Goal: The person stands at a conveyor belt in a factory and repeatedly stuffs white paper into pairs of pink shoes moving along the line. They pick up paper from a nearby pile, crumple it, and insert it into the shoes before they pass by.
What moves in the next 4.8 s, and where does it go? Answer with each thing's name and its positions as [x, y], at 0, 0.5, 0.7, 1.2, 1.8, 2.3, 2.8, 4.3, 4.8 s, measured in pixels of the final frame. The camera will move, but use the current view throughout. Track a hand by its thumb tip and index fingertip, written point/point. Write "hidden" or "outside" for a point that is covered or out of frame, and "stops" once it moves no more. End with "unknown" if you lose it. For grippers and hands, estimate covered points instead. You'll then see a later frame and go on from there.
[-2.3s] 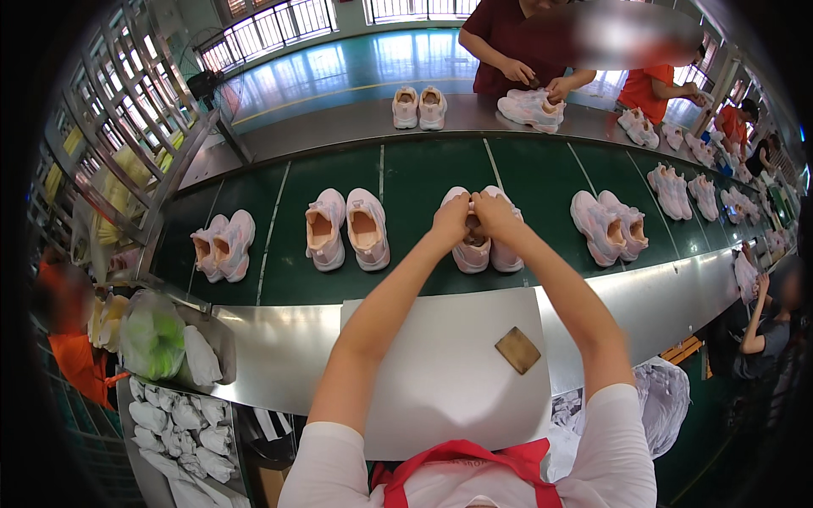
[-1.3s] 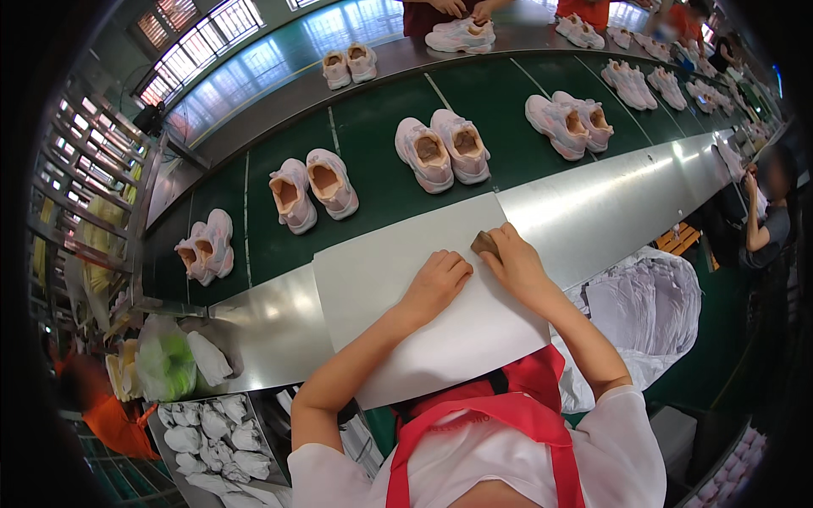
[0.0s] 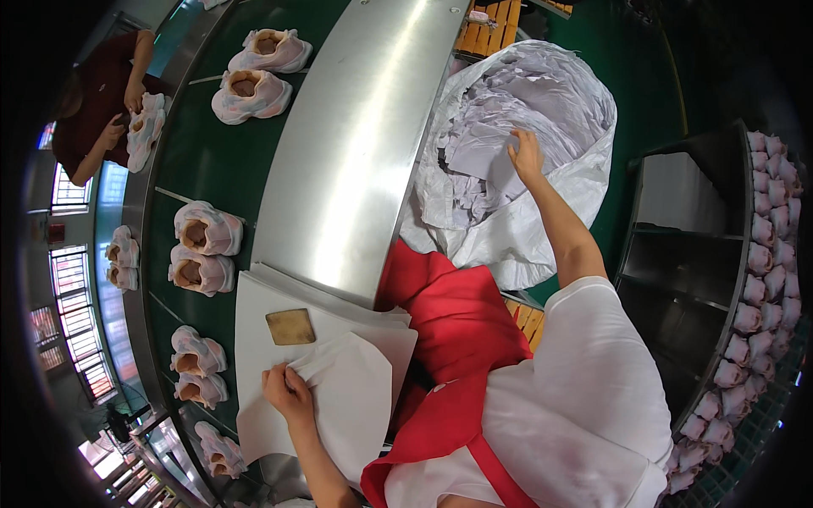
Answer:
white paper sheet: [333, 400] [327, 405] [327, 406] [328, 407] [341, 397] [373, 389] [294, 421] [263, 387] [244, 373]
pale lavender tissue paper: [489, 146] [487, 153] [487, 153] [497, 151] [482, 155] [218, 368] [184, 448] [292, 441] hidden
left hand: [287, 368]/[289, 368] [281, 373]/[284, 372] [282, 373]/[285, 372] [282, 374]/[285, 375] [290, 372]/[291, 374] [302, 447]/[299, 446] [220, 451]/[212, 457] [239, 440]/[239, 410] [218, 428]/[216, 413]
right hand: [511, 147]/[515, 135] [513, 151]/[517, 140] [514, 149]/[520, 137] [526, 149]/[528, 137] [507, 155]/[513, 153] [289, 407]/[279, 400] outside/[189, 496] [286, 460]/[250, 459] [270, 440]/[212, 414]

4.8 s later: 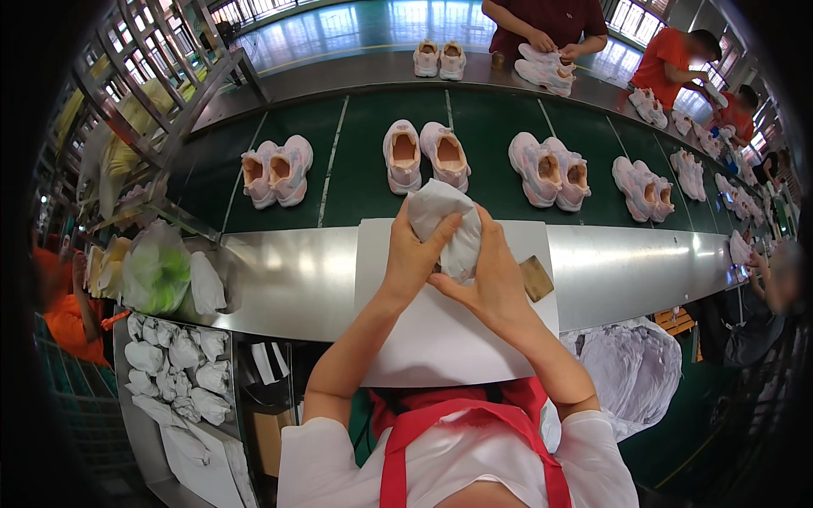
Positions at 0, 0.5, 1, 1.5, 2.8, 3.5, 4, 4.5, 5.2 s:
brown rectangular block: [533, 278] [533, 278] [533, 278] [533, 278] [524, 270] [527, 256] [543, 274] stops
white paper sheet: [445, 226] [419, 221] [475, 169] [453, 163] hidden hidden hidden hidden hidden
white paper sheet: [445, 337] [445, 337] [445, 337] [445, 337] [497, 280] [510, 339] [468, 344] [433, 335] [430, 335]
pink sneaker: [445, 157] [445, 157] [450, 163] [451, 169] hidden hidden hidden [521, 173] [521, 173]
left hand: [455, 213]/[447, 205] [403, 168]/[410, 191] [449, 141]/[447, 137] [451, 145]/[450, 144] [489, 299]/[493, 293] [468, 286]/[470, 287] [457, 280]/[458, 282] [453, 277]/[445, 276] [456, 278]/[443, 276]
right hand: [437, 276]/[475, 209] [421, 263]/[441, 210] [481, 189]/[497, 171] [455, 178]/[469, 180] [510, 280]/[526, 265] [514, 259]/[524, 247] [607, 377]/[611, 378] [603, 383]/[605, 384] [597, 382]/[599, 387]

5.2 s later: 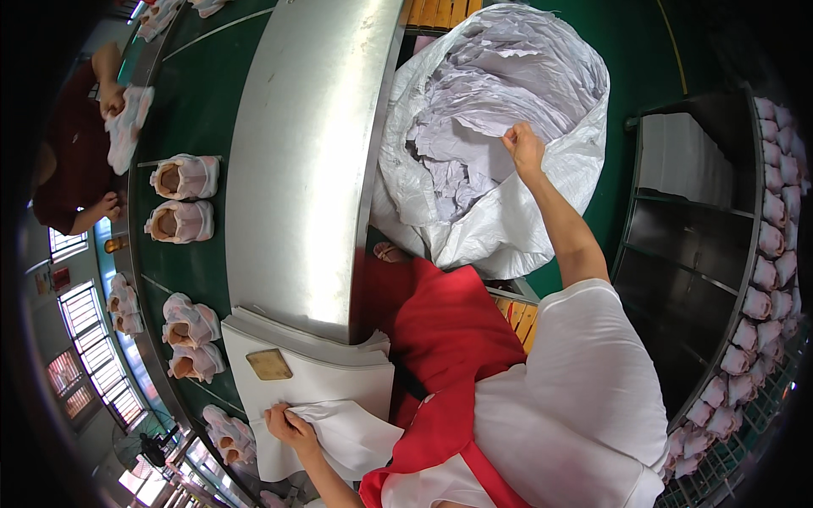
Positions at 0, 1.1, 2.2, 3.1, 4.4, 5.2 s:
white paper sheet: [337, 434] [337, 435] [352, 432] [308, 431] [287, 436] [253, 417]
pale lavender tissue paper: [483, 124] [477, 138] [248, 311] [285, 489] [290, 470] hidden
left hand: [287, 410]/[289, 409] [286, 409]/[288, 409] [295, 471]/[297, 468] [237, 502]/[208, 472] [238, 488]/[243, 452] [222, 471]/[220, 438]
right hand: [503, 139]/[511, 138] [510, 132]/[516, 122] [270, 414]/[269, 407] [299, 493]/[255, 461] [290, 490]/[258, 493] [282, 467]/[238, 440]

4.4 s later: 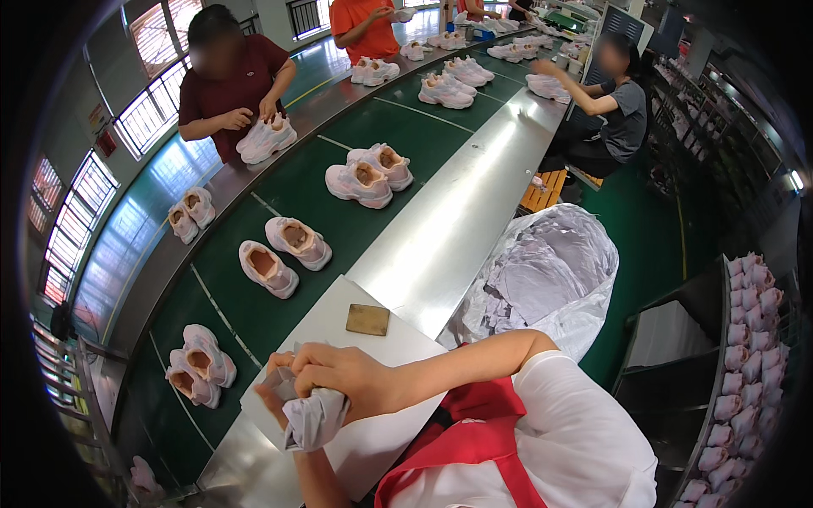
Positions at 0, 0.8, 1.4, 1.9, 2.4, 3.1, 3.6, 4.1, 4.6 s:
white paper sheet: [305, 406] [267, 378] [259, 367] [314, 264] [289, 270] hidden hidden hidden hidden
white paper sheet: [368, 349] [368, 349] [368, 349] [368, 349] [368, 349] [368, 349] [302, 408] [350, 376] [414, 359]
pink sneaker: [268, 269] [268, 269] [268, 269] [280, 256] [293, 274] [295, 270] [296, 255] stops
left hand: [243, 391]/[292, 365] [223, 372]/[240, 354] [200, 342]/[227, 349] [273, 243]/[263, 236] [278, 252]/[279, 255] [283, 255]/[279, 249] [353, 347]/[349, 343] [350, 361]/[349, 356] [343, 370]/[346, 372]
right hand: [321, 424]/[306, 391] [301, 415]/[279, 361] [290, 389]/[274, 343] [334, 277]/[331, 249] [303, 277]/[309, 263] [295, 253]/[290, 242] [366, 334]/[364, 310] [367, 340]/[370, 328] [484, 275]/[481, 273]

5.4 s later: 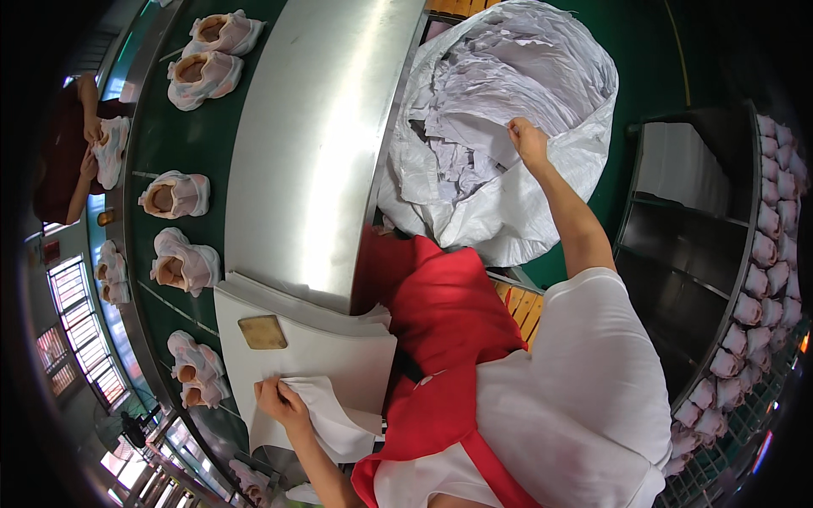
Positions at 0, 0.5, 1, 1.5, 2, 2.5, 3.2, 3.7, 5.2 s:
white paper sheet: [324, 413] [325, 414] [323, 416] [326, 403] outside outside [226, 481] outside [182, 411]
pale lavender tissue paper: [483, 130] [486, 129] [473, 136] [462, 144] outside outside [218, 465] outside hidden
pink sneaker: [196, 358] [196, 358] [196, 358] [196, 358] [196, 358] [196, 358] [196, 358] [196, 358] [191, 311]
left hand: [280, 382]/[281, 380] [279, 382]/[281, 382] [282, 382]/[283, 381] [290, 383]/[290, 388] [276, 464]/[279, 469] [254, 489]/[223, 490] [265, 441]/[239, 395] [232, 442]/[235, 384] [168, 333]/[161, 328]
right hand: [511, 130]/[513, 124] [517, 122]/[521, 110] [507, 146]/[504, 136] [495, 121]/[496, 101] [303, 456]/[290, 446] [308, 479]/[215, 457] [187, 384]/[167, 371] [330, 460]/[325, 471] [208, 357]/[192, 337]

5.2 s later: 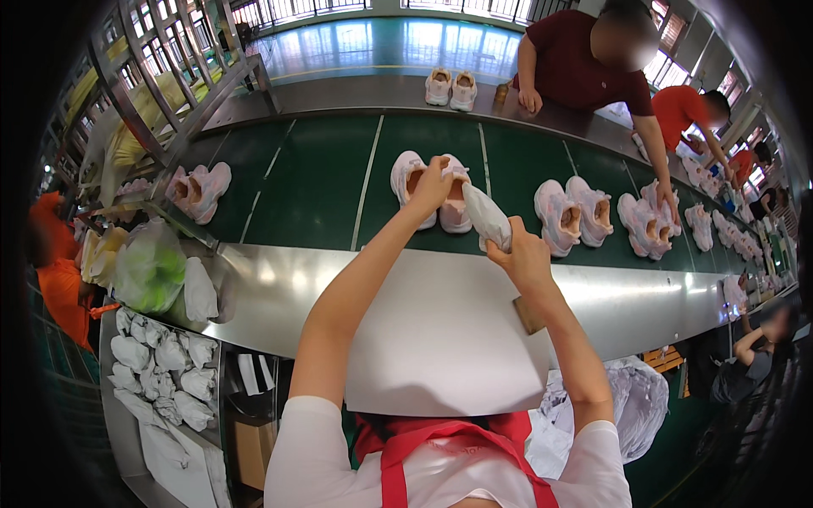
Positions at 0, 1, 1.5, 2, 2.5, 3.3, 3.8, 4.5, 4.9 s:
brown rectangular block: [528, 315] [528, 315] [528, 315] [528, 315] [530, 300] [587, 317] [584, 328] stops
white paper sheet: [488, 217] [471, 205] [477, 208] hidden hidden hidden hidden hidden hidden
white paper sheet: [445, 333] [445, 333] [445, 333] [445, 333] [446, 337] [447, 346] [424, 352] [406, 356] hidden
pink sneaker: [453, 197] [469, 209] [472, 209] [478, 208] [482, 203] stops
left hand: [452, 172]/[450, 161] [462, 199]/[466, 187] [468, 212]/[471, 186] [475, 193]/[475, 179] [486, 326]/[493, 320] [476, 316]/[471, 320] [460, 313]/[459, 316] [457, 313]/[448, 313] unknown
right hand: [484, 244]/[503, 230] [475, 211]/[478, 212] [484, 208]/[488, 183] [492, 204]/[497, 183] [526, 307]/[533, 298] [578, 316]/[593, 307] [593, 411]/[601, 410] stops

